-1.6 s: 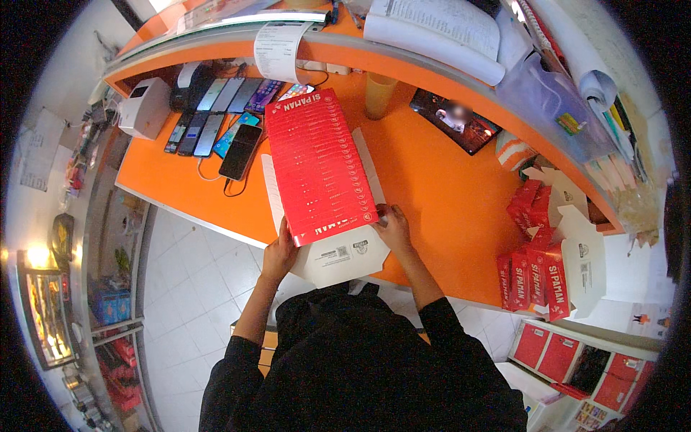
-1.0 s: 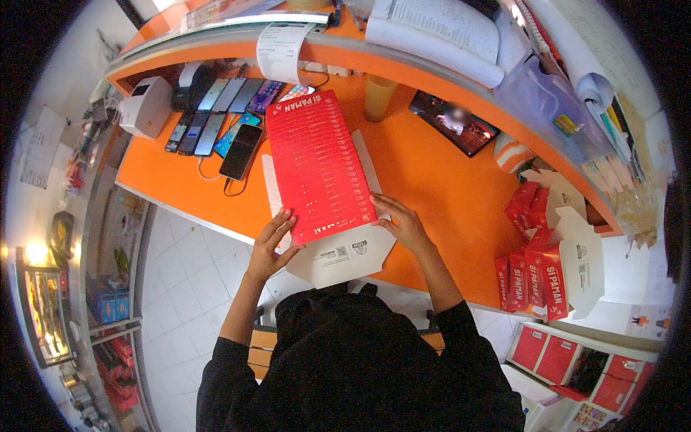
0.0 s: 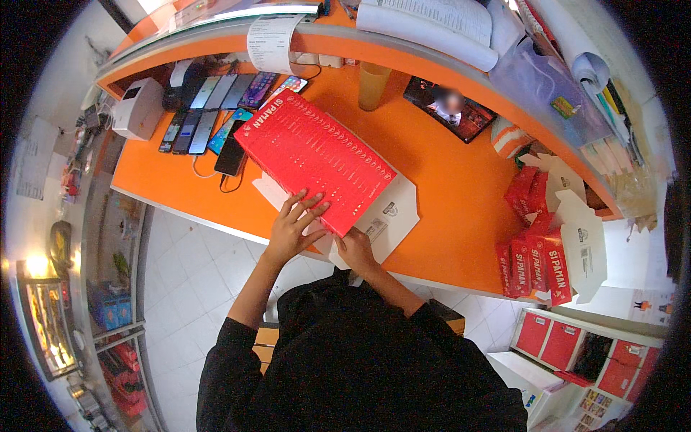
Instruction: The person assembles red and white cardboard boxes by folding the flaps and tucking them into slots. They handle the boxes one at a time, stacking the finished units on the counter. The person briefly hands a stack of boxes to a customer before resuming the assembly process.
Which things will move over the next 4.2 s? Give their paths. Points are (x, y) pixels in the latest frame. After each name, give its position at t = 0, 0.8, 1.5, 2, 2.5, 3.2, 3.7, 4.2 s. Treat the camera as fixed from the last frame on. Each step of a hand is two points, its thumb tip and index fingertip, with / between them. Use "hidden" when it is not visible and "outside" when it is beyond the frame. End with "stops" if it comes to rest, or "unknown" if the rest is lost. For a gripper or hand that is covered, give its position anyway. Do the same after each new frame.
long stack of nested red boxes: (318, 165) (320, 166) (320, 165) (318, 166) (321, 171) (321, 175) stops
red and white cardboard box: (567, 259) (567, 259) (567, 259) (567, 259) (567, 259) (567, 259) (567, 259) (594, 252)
left hand: (325, 230)/(328, 204) (330, 231)/(331, 204) (334, 234)/(332, 205) (328, 229)/(331, 206) (331, 244)/(332, 217) (383, 186)/(385, 172) (378, 179)/(380, 168) (380, 168)/(375, 156)
right hand: (334, 234)/(334, 223) (340, 241)/(338, 228) (346, 242)/(343, 231) (344, 241)/(341, 234) (377, 224)/(378, 217) (412, 169)/(390, 180) (443, 187)/(441, 180) (579, 287)/(581, 279)

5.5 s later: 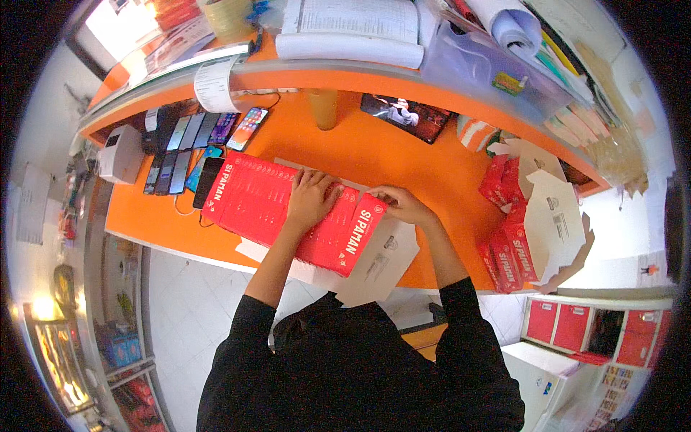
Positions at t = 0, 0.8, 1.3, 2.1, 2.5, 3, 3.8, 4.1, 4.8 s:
red and white cardboard box: (367, 240) (366, 237) (364, 237) (359, 239) (359, 241) (357, 245) (350, 249) (345, 250) (348, 260)
left hand: (340, 188)/(334, 180) (342, 190)/(336, 181) (339, 190)/(335, 182) (341, 191)/(335, 184) (342, 194)/(337, 186) (342, 194)/(337, 186) (341, 202)/(340, 191) (322, 211)/(306, 197) (319, 283)/(290, 265)
right hand: (378, 209)/(368, 193) (378, 213)/(361, 194) (376, 210)/(357, 196) (371, 215)/(365, 206) (371, 217)/(362, 207) (370, 217)/(361, 208) (365, 216)/(360, 206) (365, 222)/(359, 210) (366, 225)/(358, 213)

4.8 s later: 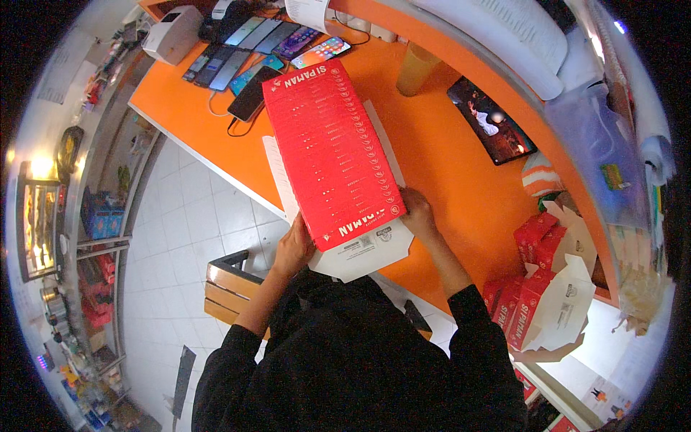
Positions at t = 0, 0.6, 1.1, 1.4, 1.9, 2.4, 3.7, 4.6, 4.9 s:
red and white cardboard box: (545, 308) (545, 308) (545, 308) (545, 308) (551, 302) (522, 331) (378, 238) (375, 239) (371, 237)
left hand: (321, 241)/(301, 210) (322, 251)/(319, 223) (320, 248)/(318, 222) (319, 246)/(318, 222) (315, 241)/(315, 221) (317, 241)/(317, 219) (328, 260)/(324, 220) (332, 256)/(330, 213) (332, 258)/(328, 212)
right hand: (394, 206)/(393, 190) (402, 218)/(393, 192) (402, 213)/(394, 191) (402, 213)/(396, 190) (534, 308)/(542, 306) (521, 328)/(527, 316) (405, 214)/(414, 193) (406, 230)/(404, 197) (406, 229)/(402, 199)

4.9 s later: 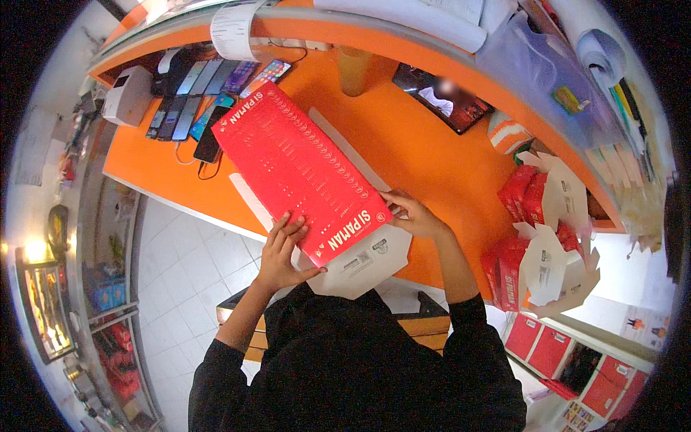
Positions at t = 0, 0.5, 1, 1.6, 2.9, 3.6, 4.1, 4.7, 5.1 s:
red and white cardboard box: (531, 268) (531, 268) (531, 268) (531, 268) (531, 268) (531, 268) (531, 268) (549, 277) (539, 280)
left hand: (323, 268)/(307, 227) (339, 238)/(332, 204) (355, 217)/(354, 185) (354, 215)/(353, 184) (324, 262)/(284, 235) (318, 259)/(302, 231) (315, 257)/(302, 231) (303, 236)/(291, 205) (330, 219)/(321, 185)
right hand: (387, 222)/(375, 195) (385, 222)/(382, 196) (385, 224)/(377, 194) (376, 213)/(371, 192) (372, 204)/(365, 187) (381, 203)/(363, 188) (376, 199)/(363, 188) (533, 255)/(557, 254) (519, 281)/(520, 273)

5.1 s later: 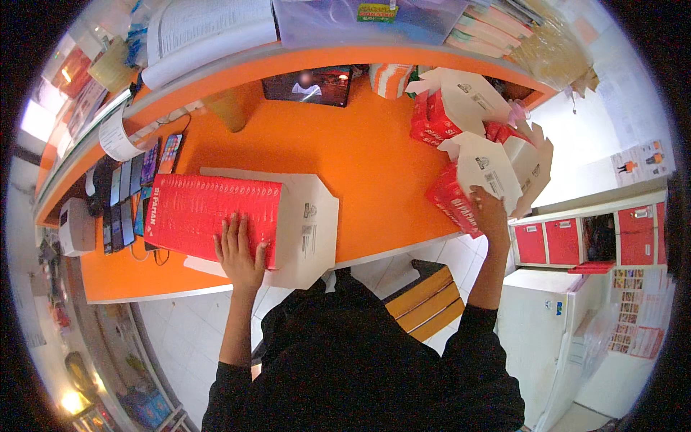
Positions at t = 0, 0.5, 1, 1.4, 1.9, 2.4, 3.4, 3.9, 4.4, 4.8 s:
red and white cardboard box: (475, 181) (485, 176) (333, 216) (313, 225) (313, 228) (311, 230) (310, 229) (305, 230) (310, 239) (303, 240)
left hand: (264, 240)/(242, 217) (268, 233)/(249, 214) (270, 242)/(250, 218) (273, 247)/(251, 222) (282, 211)/(264, 187) (277, 191)/(262, 172) (278, 191)/(263, 173) (283, 214)/(256, 196) (311, 281)/(258, 271) (297, 282)/(254, 267)
right hand: (474, 197)/(471, 189) (452, 195)/(456, 188) (350, 179)/(348, 185) (321, 192)/(309, 176) (321, 192)/(299, 180) (321, 194)/(293, 185) (312, 198)/(301, 189) (308, 192)/(294, 184) (308, 207)/(290, 199) (311, 204)/(288, 191)

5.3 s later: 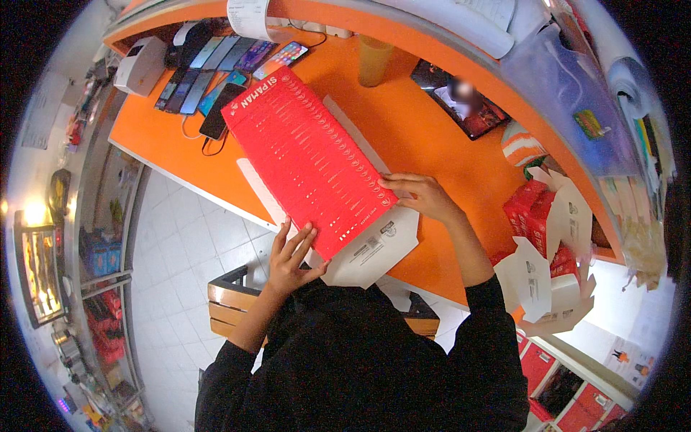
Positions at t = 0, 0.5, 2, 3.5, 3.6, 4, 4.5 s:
red and white cardboard box: (520, 279) (520, 279) (392, 257) (365, 261) (364, 260) (363, 252) (367, 246)
left hand: (323, 259)/(315, 231) (322, 258)/(309, 227) (330, 262)/(285, 216) (330, 257)/(312, 212) (329, 258)/(311, 212) (333, 268)/(292, 222) (328, 258)/(291, 223)
right hand: (399, 204)/(380, 181) (394, 204)/(381, 177) (417, 238)/(417, 225) (393, 222)/(386, 196) (392, 221)/(386, 196) (386, 223)/(387, 205) (385, 215)/(384, 195)

